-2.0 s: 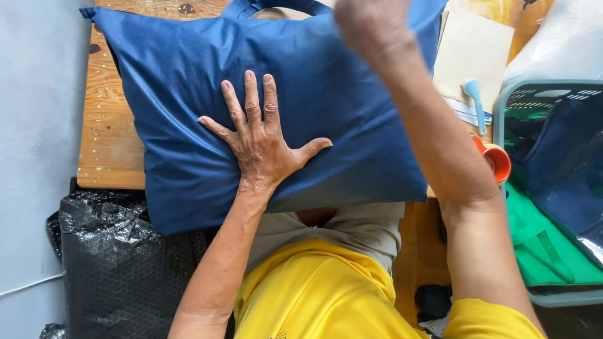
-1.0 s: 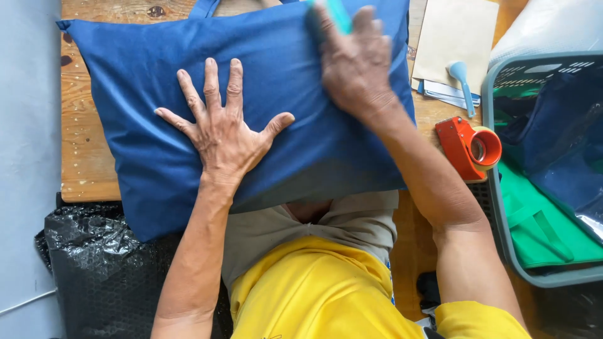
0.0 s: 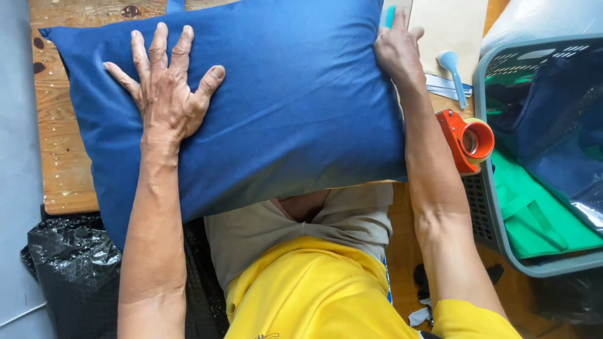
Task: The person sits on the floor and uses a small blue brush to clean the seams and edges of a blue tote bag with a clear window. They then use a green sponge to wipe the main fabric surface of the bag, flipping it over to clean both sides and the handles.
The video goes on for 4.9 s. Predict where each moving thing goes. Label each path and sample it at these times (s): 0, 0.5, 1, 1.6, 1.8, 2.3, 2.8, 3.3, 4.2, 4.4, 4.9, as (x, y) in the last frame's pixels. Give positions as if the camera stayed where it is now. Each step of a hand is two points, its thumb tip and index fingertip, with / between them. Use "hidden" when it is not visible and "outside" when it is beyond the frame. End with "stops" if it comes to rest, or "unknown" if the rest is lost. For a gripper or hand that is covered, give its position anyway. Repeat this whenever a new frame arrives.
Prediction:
blue fabric tote bag: (236, 108) (240, 107) (232, 111) (237, 111) (229, 110) (237, 112) (236, 111) (234, 112) (241, 94) (239, 97) (242, 92)
green sponge: (389, 21) (239, 91) (390, 39) (268, 81) (386, 52) (235, 111) (399, 77) (366, 107) (375, 47) (389, 64) (264, 101)
left hand: (220, 72)/(189, 32) (213, 72)/(185, 32) (220, 68)/(188, 30) (214, 66)/(183, 28) (218, 67)/(188, 30) (216, 61)/(186, 25) (219, 60)/(188, 26) (276, 198)/(216, 121) (263, 155)/(210, 74) (263, 155)/(214, 76) (238, 64)/(221, 22)
right hand: (384, 29)/(390, 6) (262, 106)/(227, 77) (391, 48)/(392, 33) (279, 107)/(257, 71) (380, 64)/(391, 33) (253, 130)/(231, 99) (402, 85)/(410, 60) (352, 124)/(376, 97) (359, 64)/(378, 29) (393, 68)/(400, 49) (276, 119)/(256, 90)

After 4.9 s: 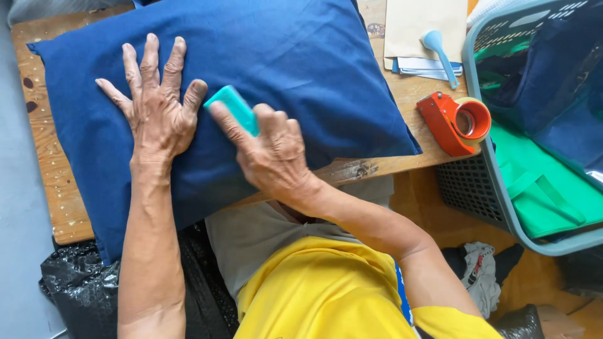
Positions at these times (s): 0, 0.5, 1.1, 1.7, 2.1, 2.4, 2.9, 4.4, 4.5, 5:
blue fabric tote bag: (212, 105) (207, 103) (213, 109) (216, 110) (216, 107) (211, 104) (215, 108) (208, 115) (207, 121) (220, 109)
green sponge: (234, 112) (384, 55) (356, 80) (259, 134) (406, 21) (361, 38) (289, 99) (390, 98) (342, 124) (337, 132)
left hand: (201, 80)/(181, 39) (208, 81)/(181, 40) (205, 83)/(179, 41) (201, 83)/(177, 42) (209, 88)/(181, 47) (211, 83)/(181, 47) (194, 84)/(170, 43) (207, 119)/(164, 52) (245, 178)/(196, 93) (228, 185)/(244, 166)
right hand: (250, 128)/(222, 103) (378, 66)/(395, 41) (341, 98)/(358, 63) (271, 152)/(250, 131) (399, 35)/outside (371, 50)/(364, 22) (291, 123)/(298, 81) (370, 115)/(413, 87) (327, 142)/(360, 117) (327, 148)/(329, 129)

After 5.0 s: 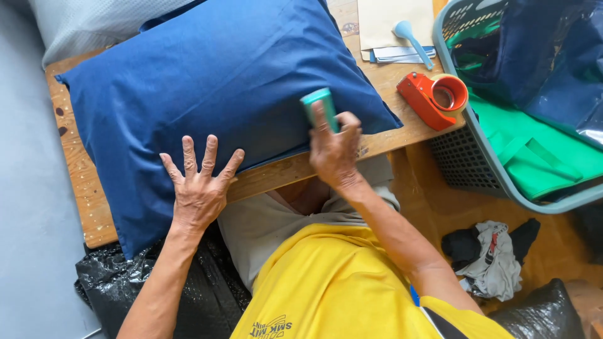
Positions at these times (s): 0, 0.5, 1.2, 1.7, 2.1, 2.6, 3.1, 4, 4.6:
blue fabric tote bag: (217, 102) (222, 101) (231, 101) (223, 101) (221, 103) (220, 103) (208, 108) (215, 103) (219, 103)
green sponge: (320, 111) (259, 165) (380, 34) (402, 129) (311, 64) (395, 108) (227, 120) (208, 64) (105, 154)
left hand: (230, 170)/(242, 150) (236, 171)/(243, 163) (272, 153)/(252, 117) (294, 127)/(270, 78) (291, 135)/(258, 79) (281, 135)/(249, 82) (190, 122)/(182, 85) (231, 73)/(199, 43) (104, 151)/(92, 148)
right hand: (315, 128)/(311, 107) (269, 174)/(257, 162) (378, 54)/(396, 19) (400, 138)/(409, 113) (305, 88)/(317, 52) (388, 122)/(410, 98) (233, 141)/(242, 102) (251, 49)/(244, 22) (250, 51)/(243, 25)

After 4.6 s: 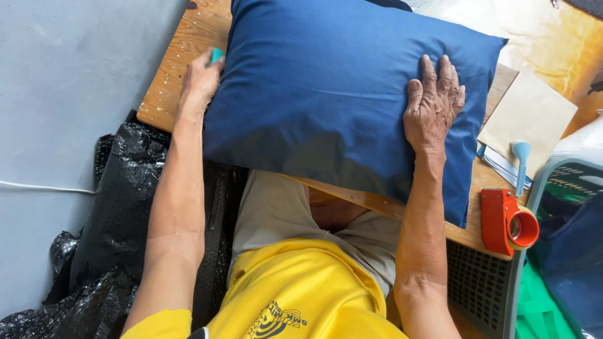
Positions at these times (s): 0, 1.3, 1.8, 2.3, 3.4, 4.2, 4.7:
green sponge: (216, 57) (220, 44) (390, 118) (205, 61) (332, 130) (354, 162) (188, 89)
left hand: (219, 56)/(208, 43) (225, 50)/(208, 28) (377, 123)/(395, 104) (208, 66)/(198, 56) (326, 144)/(318, 121) (347, 171)/(353, 159) (200, 99)/(170, 76)
right hand: (417, 82)/(426, 57) (456, 128)/(490, 131) (433, 80)/(450, 59) (424, 85)/(441, 63) (431, 87)/(443, 66) (431, 90)/(444, 69) (430, 91)/(444, 70)

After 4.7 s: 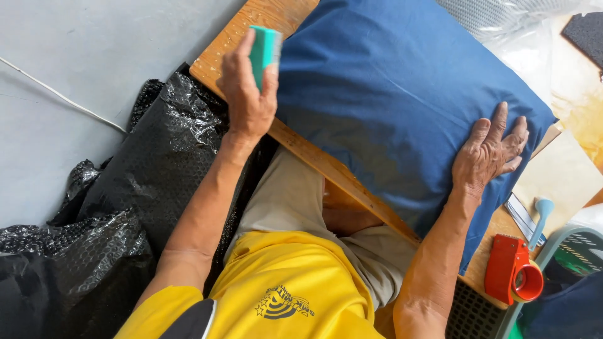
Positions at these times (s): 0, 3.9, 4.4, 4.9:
blue fabric tote bag: (400, 113) (409, 110) (412, 117) (404, 117)
left hand: (271, 67)/(251, 37) (517, 73)/(521, 65) unknown
right hand: (487, 122)/(504, 107) (484, 150)/(508, 137) stops

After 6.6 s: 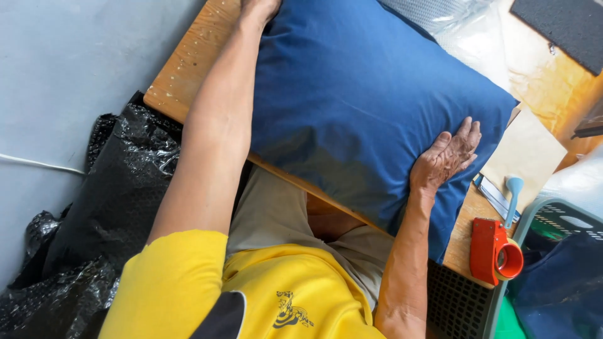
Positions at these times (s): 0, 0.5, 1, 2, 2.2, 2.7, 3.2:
blue fabric tote bag: (363, 118) (367, 117) (367, 116) (362, 128) (367, 132) (367, 132) (375, 126)
green sponge: hidden hidden hidden (351, 193) (351, 186) (338, 184) (408, 240)
right hand: (450, 134)/(472, 118) (447, 134)/(470, 118) (449, 137)/(468, 122) (452, 140)/(471, 124) (429, 161)/(462, 144) (340, 195)/(336, 171) (415, 240)/(409, 235)

